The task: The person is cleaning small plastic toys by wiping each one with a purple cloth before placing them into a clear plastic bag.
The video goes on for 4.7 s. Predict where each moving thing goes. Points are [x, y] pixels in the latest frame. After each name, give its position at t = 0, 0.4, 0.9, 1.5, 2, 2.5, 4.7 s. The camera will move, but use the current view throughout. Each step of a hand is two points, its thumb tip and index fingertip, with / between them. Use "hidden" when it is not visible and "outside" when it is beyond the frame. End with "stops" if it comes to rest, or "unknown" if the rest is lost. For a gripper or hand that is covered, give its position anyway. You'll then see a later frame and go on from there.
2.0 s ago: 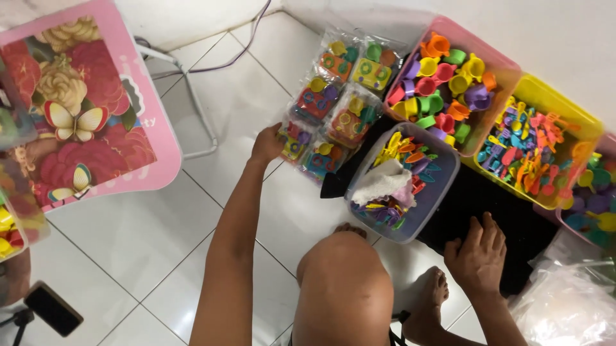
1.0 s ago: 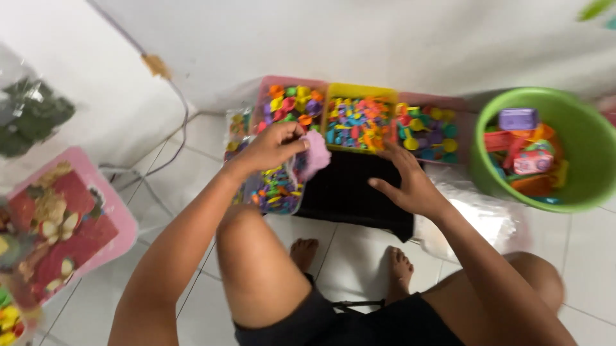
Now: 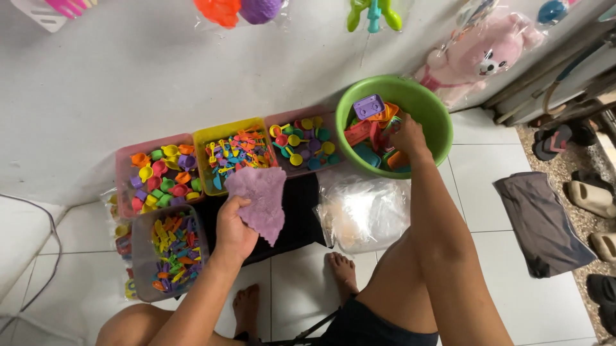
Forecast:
purple and white cloth: [260, 199] [263, 198] [261, 189] [252, 197] [246, 179] [256, 176] [284, 185]
red toy stove: [391, 136] [390, 135] [261, 176] [238, 194] [244, 194] [256, 187] [276, 174]
left hand: [252, 198]/[249, 192] [237, 183]/[246, 177] [227, 178]/[244, 174] [201, 180]/[235, 168] [245, 180]/[235, 169] [252, 196]/[240, 165] outside
right hand: [388, 134]/[399, 123] [388, 139]/[397, 134] [271, 185]/[278, 189] [262, 211]/[269, 212] [259, 204]/[261, 197] [263, 192]/[270, 194] [288, 166]/[292, 156]

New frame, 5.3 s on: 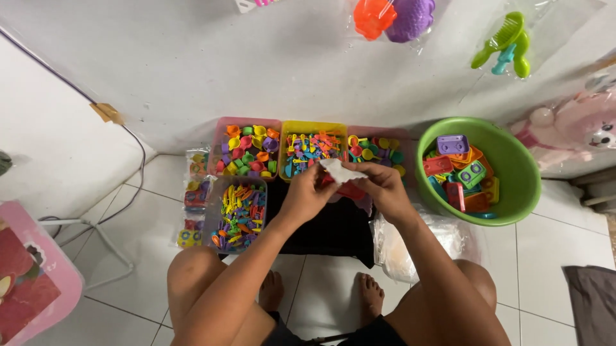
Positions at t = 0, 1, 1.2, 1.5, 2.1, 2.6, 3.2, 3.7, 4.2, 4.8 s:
purple and white cloth: [345, 176] [351, 188] [355, 187] [365, 173] [344, 197] [344, 183] [338, 165] [341, 163] [342, 169] [332, 173]
red toy stove: [345, 187] [329, 174] [328, 174] [315, 167] [339, 176] [334, 169] [327, 171] [326, 177] [326, 179] [323, 164]
left hand: [342, 185]/[335, 173] [327, 173]/[321, 170] [328, 173]/[323, 163] [311, 163]/[309, 158] [331, 174]/[338, 176] [330, 174]/[343, 160] [321, 169]/[331, 154] [318, 161]/[333, 153] [314, 160]/[333, 159] [311, 157]/[324, 165]
right hand: [352, 179]/[349, 166] [372, 164]/[363, 168] [379, 158]/[370, 162] [372, 169]/[371, 160] [361, 183]/[348, 170] [355, 182]/[364, 184] [333, 185]/[333, 182] [352, 177]/[341, 167] [362, 171]/[345, 166] [332, 190]/[323, 185]

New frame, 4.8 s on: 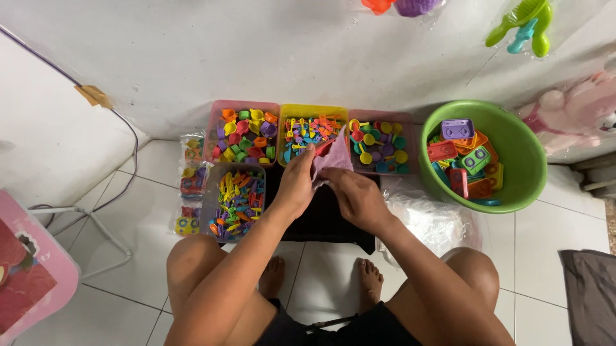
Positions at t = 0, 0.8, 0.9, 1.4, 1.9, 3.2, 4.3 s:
purple and white cloth: [333, 160] [326, 168] [332, 177] [334, 149] [347, 166] [324, 155] [328, 159]
red toy stove: [323, 150] [321, 153] [319, 156] [319, 160] [316, 157] [309, 167] hidden
left hand: [311, 143]/[325, 151] [309, 142]/[322, 149] [306, 140]/[319, 144] [312, 144]/[324, 148] [297, 136]/[319, 138] [292, 141]/[317, 152] [301, 147]/[320, 149]
right hand: [333, 177]/[324, 173] [333, 174]/[323, 167] [348, 164]/[337, 163] [340, 166]/[331, 159] [371, 154]/[355, 152] [328, 173]/[321, 168] [320, 181]/[317, 176]

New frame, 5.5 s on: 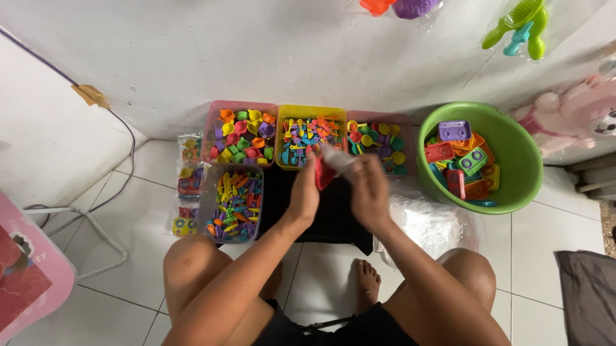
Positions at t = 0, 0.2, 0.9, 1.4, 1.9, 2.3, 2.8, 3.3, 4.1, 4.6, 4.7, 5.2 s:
purple and white cloth: [339, 161] [332, 162] [355, 182] [347, 187] [359, 173] [363, 194] [358, 179] [355, 188] [351, 179] [344, 199] [345, 199] [346, 193]
red toy stove: [322, 173] [322, 174] [323, 168] [333, 197] [334, 182] [329, 173] [338, 181] [329, 168] [330, 168] [329, 166] [329, 167] [326, 161]
left hand: [304, 153]/[324, 143] [304, 154]/[326, 145] [309, 144]/[326, 148] [334, 163]/[354, 183] [324, 157]/[347, 156] [311, 154]/[337, 151] [336, 169]/[350, 160] [319, 157]/[338, 143] [319, 154]/[338, 142] [319, 167]/[331, 137] [318, 167]/[330, 138] [315, 163]/[326, 132]
right hand: [358, 162]/[350, 160] [339, 167]/[333, 164] [351, 178]/[365, 157] [343, 176]/[350, 168] [371, 164]/[375, 158] [350, 179]/[351, 174] [352, 168]/[346, 162] [348, 170]/[347, 164] [346, 163]/[349, 160] [334, 171]/[344, 167] [332, 172]/[342, 167] [335, 169]/[339, 173]

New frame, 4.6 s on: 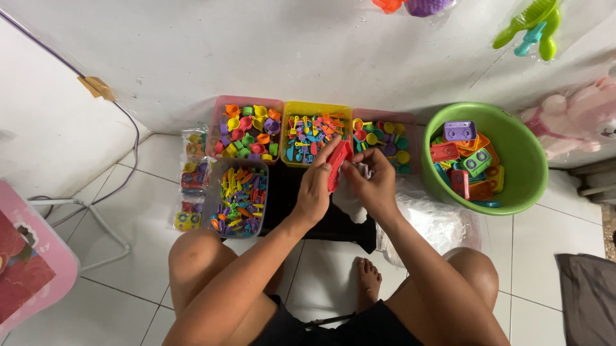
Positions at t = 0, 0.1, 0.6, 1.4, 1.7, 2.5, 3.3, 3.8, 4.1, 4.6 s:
purple and white cloth: [350, 197] [351, 197] [352, 191] [331, 186] [335, 196] [336, 215] [356, 197] [349, 198] [334, 178] [347, 178]
red toy stove: [337, 163] [337, 164] [334, 158] [321, 154] [329, 157] [340, 154] [329, 151] [327, 153] hidden hidden
left hand: [327, 164]/[340, 134] [326, 164]/[339, 135] [323, 160]/[335, 129] [308, 149]/[316, 120] [317, 156]/[326, 128] [336, 164]/[342, 133] [347, 159]/[328, 135] [336, 156]/[317, 131] [327, 158]/[330, 147] [349, 172]/[344, 161]
right hand: [341, 168]/[350, 164] [339, 169]/[349, 165] [342, 166]/[346, 171] [316, 190]/[321, 172] [324, 184]/[321, 180] [341, 177]/[336, 177] [355, 172]/[354, 167] [345, 204]/[340, 174] [341, 164]/[359, 140] [349, 163]/[362, 159]

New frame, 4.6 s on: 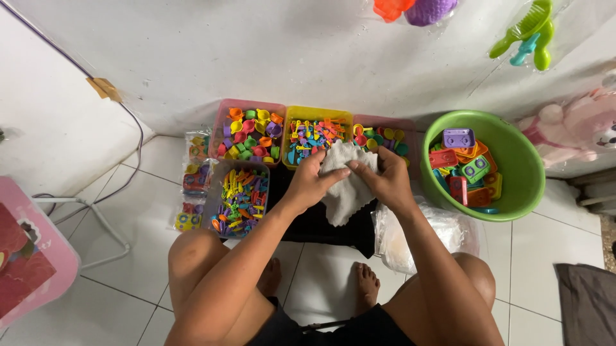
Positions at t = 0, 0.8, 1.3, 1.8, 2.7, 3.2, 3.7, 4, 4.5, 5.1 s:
purple and white cloth: [346, 181] [332, 164] [346, 178] [351, 151] [349, 170] [343, 161] [334, 152] [335, 151] [337, 154] [346, 164]
red toy stove: hidden hidden [340, 153] [348, 152] [330, 166] [337, 177] [332, 181] [326, 179] [325, 178] [337, 176]
left hand: [349, 175]/[344, 164] [333, 157]/[328, 163] [339, 162]/[345, 159] [354, 186]/[356, 176] [342, 165]/[341, 155] [340, 161]/[343, 152] [330, 159]/[342, 173] [313, 143]/[336, 162] [308, 143]/[336, 157] [340, 154]/[333, 188]
right hand: [349, 166]/[362, 162] [344, 173]/[354, 142] [335, 180]/[353, 143] [356, 163]/[351, 152] [360, 167]/[343, 167] [346, 160]/[332, 163] [342, 173]/[334, 150] [337, 176]/[329, 150] [335, 177]/[326, 153] [354, 165]/[343, 150]

